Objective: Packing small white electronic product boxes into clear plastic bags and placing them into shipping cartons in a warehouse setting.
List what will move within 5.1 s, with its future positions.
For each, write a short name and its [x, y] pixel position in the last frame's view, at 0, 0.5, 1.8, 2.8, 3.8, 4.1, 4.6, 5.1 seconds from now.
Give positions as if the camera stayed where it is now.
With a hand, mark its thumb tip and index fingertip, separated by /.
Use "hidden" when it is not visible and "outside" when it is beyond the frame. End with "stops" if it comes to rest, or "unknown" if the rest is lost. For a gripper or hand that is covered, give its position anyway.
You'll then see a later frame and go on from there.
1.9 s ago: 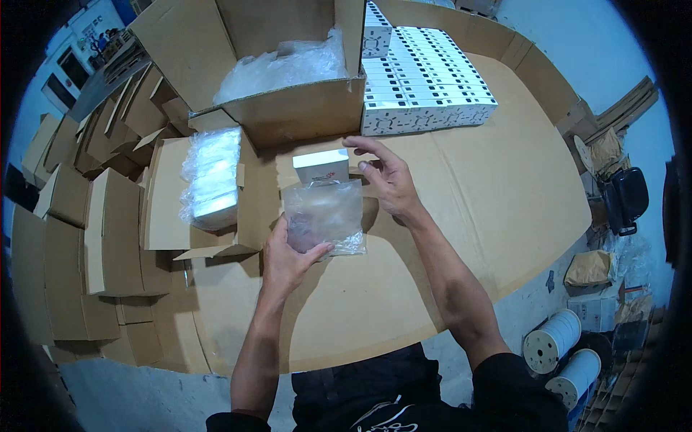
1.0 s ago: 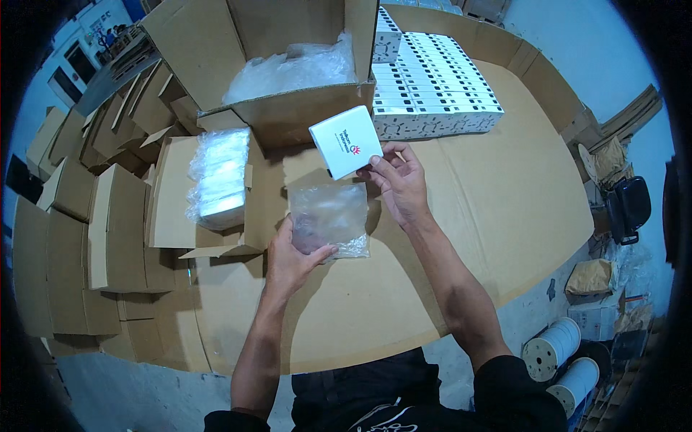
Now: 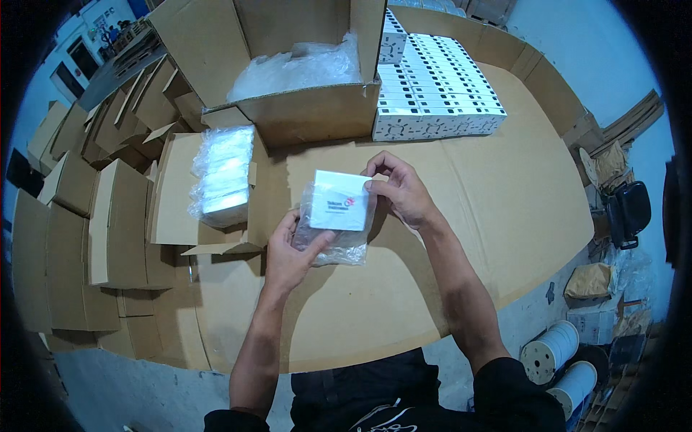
small white product box: [339, 201] [325, 205] [331, 206] [334, 212] [335, 211] [338, 211] [347, 208] [337, 208]
clear plastic bag: [335, 225] [324, 220] [327, 201] [331, 209] [330, 206] [331, 208] [344, 208] [335, 208]
left hand: [329, 234]/[315, 212] [307, 216]/[297, 205] [286, 205]/[286, 201] [314, 210]/[316, 204] [311, 202]/[298, 194] [309, 208]/[278, 197] [334, 219]/[337, 209] [331, 218]/[321, 198]
right hand: [365, 183]/[368, 176] [355, 191]/[354, 189] [355, 184]/[356, 164] [354, 202]/[347, 198] [364, 219]/[352, 206] [361, 210]/[350, 193] [361, 211]/[349, 194] [359, 211]/[347, 189]

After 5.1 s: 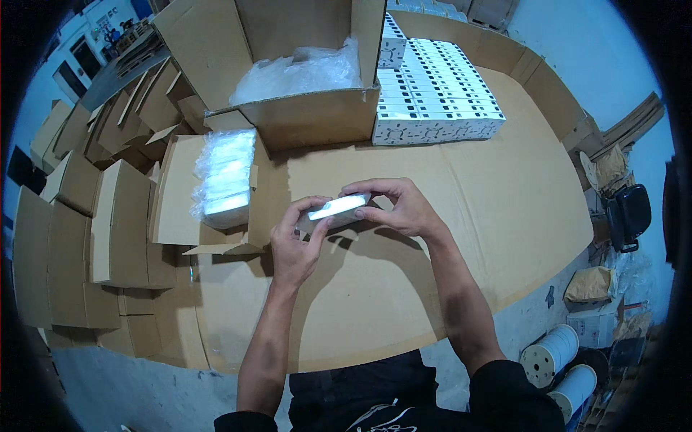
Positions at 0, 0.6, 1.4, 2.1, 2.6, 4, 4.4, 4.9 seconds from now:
small white product box: [337, 211] [348, 182] [214, 208] [208, 217] [212, 221] [232, 210] stops
clear plastic bag: [335, 211] [343, 181] [205, 207] [200, 217] [206, 221] [230, 207] stops
small white product box: [393, 53] hidden hidden hidden hidden [384, 53] [392, 57] [379, 156]
left hand: [331, 220]/[322, 201] [339, 274]/[323, 242] [342, 288]/[328, 258] [343, 290]/[328, 258] [340, 290]/[326, 265] unknown
right hand: [359, 214]/[347, 192] [381, 185]/[379, 174] [275, 203]/[269, 188] [261, 212]/[249, 196] [255, 219]/[251, 213] [393, 65]/[400, 45] [405, 68]/[408, 53] [386, 166]/[393, 150]

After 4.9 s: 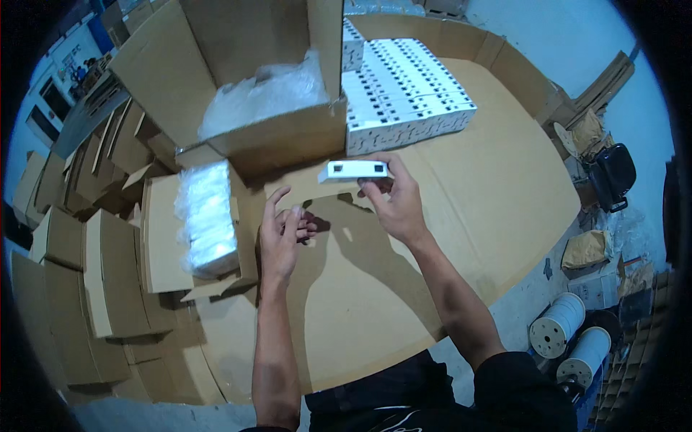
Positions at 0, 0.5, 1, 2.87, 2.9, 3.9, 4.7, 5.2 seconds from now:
small white product box: [356, 172] [313, 198] [315, 205] stops
clear plastic bag: hidden hidden hidden [269, 85] [257, 88] outside [317, 256] [320, 259]
left hand: [297, 208]/[287, 190] [304, 215]/[285, 194] [304, 224]/[292, 205] [266, 86]/[267, 80] [260, 87]/[261, 81] [215, 39]/[206, 31] [295, 298]/[297, 287] [315, 274]/[299, 258]
right hand: [364, 179]/[368, 162] [338, 210]/[333, 197] [341, 211]/[344, 189] [351, 224]/[344, 205] [349, 224]/[341, 206] [356, 205]/[354, 186] [340, 250]/[337, 250] [342, 256]/[343, 251]

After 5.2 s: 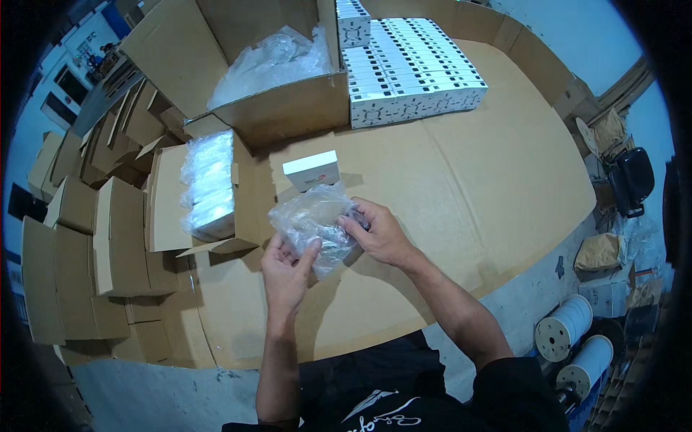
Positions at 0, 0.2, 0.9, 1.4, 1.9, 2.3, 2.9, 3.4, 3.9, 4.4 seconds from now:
clear plastic bag: [317, 226] [330, 241] [324, 246] [322, 250] [320, 253] [320, 251] [332, 270] [333, 268] [316, 244] [312, 224]
left hand: [310, 241]/[298, 224] [316, 248]/[305, 228] [320, 238]/[300, 223] [326, 242]/[301, 225] [324, 244]/[299, 226] [324, 241]/[296, 224] [319, 238]/[313, 220] [300, 227]/[295, 222] [330, 265]/[296, 221] [325, 254]/[294, 217]
right hand: [338, 224]/[341, 220] [343, 222]/[346, 200] [334, 234]/[336, 229] [338, 236]/[334, 221] [336, 233]/[335, 225] [333, 231]/[332, 222] [334, 232]/[329, 230] [341, 243]/[344, 237] [343, 238]/[344, 229] [348, 176]/[336, 152]

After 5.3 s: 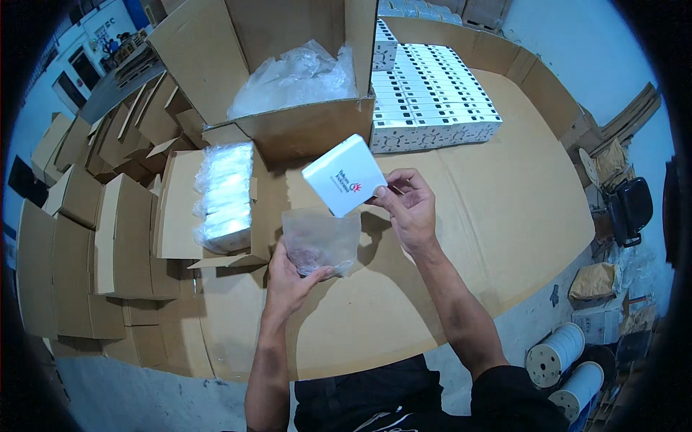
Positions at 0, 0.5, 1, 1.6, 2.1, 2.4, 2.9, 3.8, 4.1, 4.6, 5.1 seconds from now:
small white product box: [345, 176] [330, 209] [333, 225] [326, 217] [331, 215] [335, 222] [338, 216] [337, 220] [340, 223] [342, 230] [340, 229]
clear plastic bag: [321, 242] [321, 242] [333, 241] [326, 220] [330, 210] [332, 217] [329, 210] [332, 219] [335, 217] [338, 224] [335, 225]
left hand: [331, 270]/[305, 231] [329, 266]/[303, 235] [317, 236]/[317, 228] [307, 210]/[310, 204] [284, 208]/[301, 195] [286, 209]/[304, 196] [321, 214]/[310, 191] [322, 210]/[321, 212] [322, 212]/[315, 222] [316, 209]/[302, 226] [311, 209]/[304, 223]
right hand: [380, 188]/[386, 178] [361, 203]/[364, 194] [359, 207]/[359, 201] [355, 203]/[353, 201] [363, 201]/[362, 194] [356, 208]/[358, 187] [346, 222]/[345, 191] [356, 216]/[350, 205] [365, 206]/[367, 211] [364, 206]/[371, 210] [360, 229]/[353, 213]

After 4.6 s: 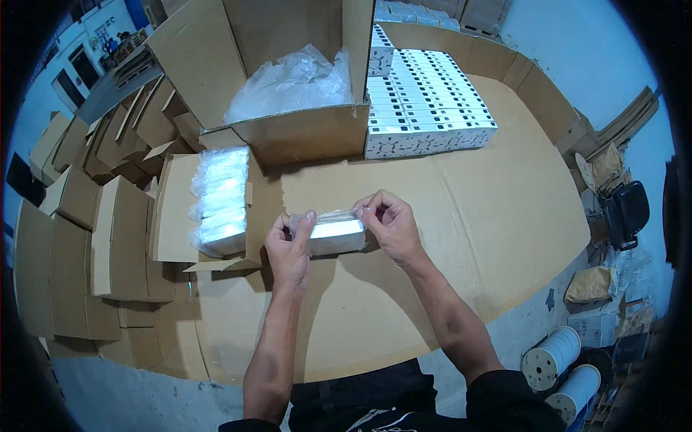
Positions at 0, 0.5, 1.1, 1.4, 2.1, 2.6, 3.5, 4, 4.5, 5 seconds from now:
small white product box: [335, 235] [333, 234] [337, 233] [336, 234] [343, 216] [262, 209] [213, 240] [218, 256] stops
clear plastic bag: [332, 229] [329, 230] [334, 233] [333, 234] [337, 215] [258, 204] [204, 240] [213, 254] stops
left hand: [310, 213]/[296, 231] [305, 214]/[297, 228] [330, 237]/[323, 219] [330, 236]/[317, 213] [323, 291]/[307, 259] [323, 314]/[310, 286] [325, 314]/[312, 288] [314, 317]/[301, 294] [306, 312]/[295, 292] [310, 291]/[303, 267]
right hand: [358, 211]/[365, 216] [354, 234]/[347, 219] [353, 232]/[348, 217] [357, 231]/[350, 211] [367, 218]/[365, 205] [305, 221]/[301, 200] [262, 253]/[232, 238] [257, 265]/[233, 253] [250, 285]/[230, 260] [345, 169]/[335, 156]

